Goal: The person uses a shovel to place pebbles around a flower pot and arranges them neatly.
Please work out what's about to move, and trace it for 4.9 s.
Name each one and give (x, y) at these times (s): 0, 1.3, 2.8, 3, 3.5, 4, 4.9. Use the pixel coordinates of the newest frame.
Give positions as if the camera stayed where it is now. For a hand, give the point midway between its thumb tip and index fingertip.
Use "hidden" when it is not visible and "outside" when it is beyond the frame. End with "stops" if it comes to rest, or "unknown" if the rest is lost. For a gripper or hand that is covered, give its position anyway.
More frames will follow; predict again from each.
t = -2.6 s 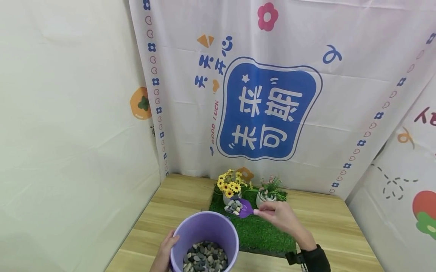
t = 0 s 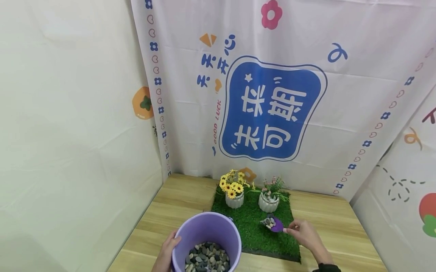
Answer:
small purple shovel: (276, 225) (281, 225) (296, 228) (295, 227) (293, 221) (282, 219) (261, 216)
right hand: (280, 230) (284, 228) (302, 232) (303, 232) (301, 225) (293, 222) (276, 219)

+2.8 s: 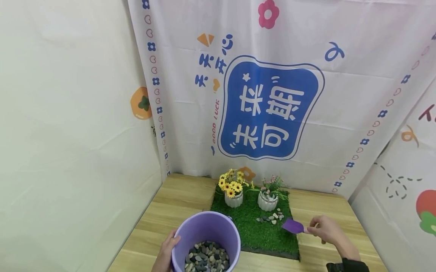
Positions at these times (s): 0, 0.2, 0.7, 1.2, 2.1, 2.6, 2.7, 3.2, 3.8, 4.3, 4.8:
small purple shovel: (294, 227) (294, 225) (292, 219) (281, 217) (260, 214) (247, 221) (245, 223) (236, 226) (224, 238) (220, 240) (218, 244)
right hand: (301, 230) (302, 230) (300, 223) (291, 220) (274, 217) (261, 223) (258, 224) (249, 226) (235, 236) (229, 238) (225, 240)

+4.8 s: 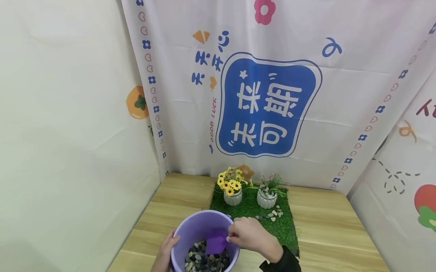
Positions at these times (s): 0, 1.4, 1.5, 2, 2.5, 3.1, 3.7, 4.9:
small purple shovel: (217, 243) (215, 254) (214, 255) (210, 255) (209, 254) (206, 253) stops
right hand: (224, 240) (215, 246) (215, 246) (213, 250) (213, 247) (209, 244) (209, 244) (206, 249)

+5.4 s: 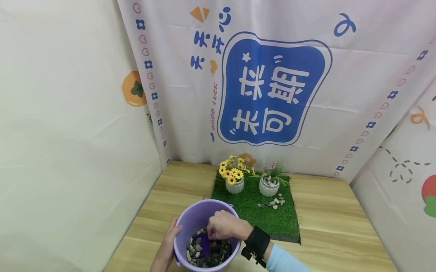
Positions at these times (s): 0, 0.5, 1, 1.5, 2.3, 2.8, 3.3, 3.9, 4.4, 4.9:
small purple shovel: (204, 243) (202, 243) (201, 244) (200, 242) (201, 239) (201, 239) (201, 238) (202, 237) (205, 234) (209, 227)
scoopful of mixed pebbles: (196, 248) (195, 248) (193, 248) (191, 247) (191, 243) (190, 242) (189, 240) (190, 239) (194, 235) (198, 228)
right hand: (203, 237) (203, 239) (203, 239) (205, 236) (208, 235) (209, 235) (209, 235) (210, 233) (214, 231) (219, 224)

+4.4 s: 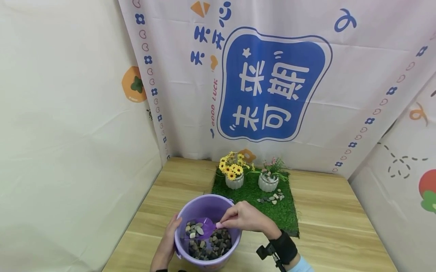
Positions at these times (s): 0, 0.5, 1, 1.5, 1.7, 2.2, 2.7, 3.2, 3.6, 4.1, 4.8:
small purple shovel: (205, 228) (210, 221) (215, 213) (219, 207) (221, 203) (230, 197) (235, 194) (243, 194) (248, 195) (255, 199) (260, 202)
scoopful of mixed pebbles: (194, 229) (199, 222) (205, 213) (210, 207) (212, 202) (220, 196) (225, 193) (234, 192) (240, 194) (246, 197) (252, 200)
right hand: (215, 225) (219, 218) (225, 212) (230, 205) (232, 202) (240, 198) (245, 197) (252, 197) (257, 199) (262, 203) (267, 205)

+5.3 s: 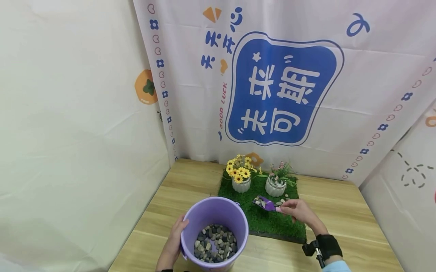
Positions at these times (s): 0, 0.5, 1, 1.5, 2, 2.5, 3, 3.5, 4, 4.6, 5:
small purple shovel: (268, 205) (268, 203) (269, 203) (272, 203) (274, 201) (275, 200) (285, 202) (298, 200) (296, 197) (287, 191) (276, 191)
right hand: (274, 208) (273, 206) (274, 205) (276, 203) (278, 201) (279, 199) (289, 202) (302, 201) (303, 198) (297, 192) (288, 196)

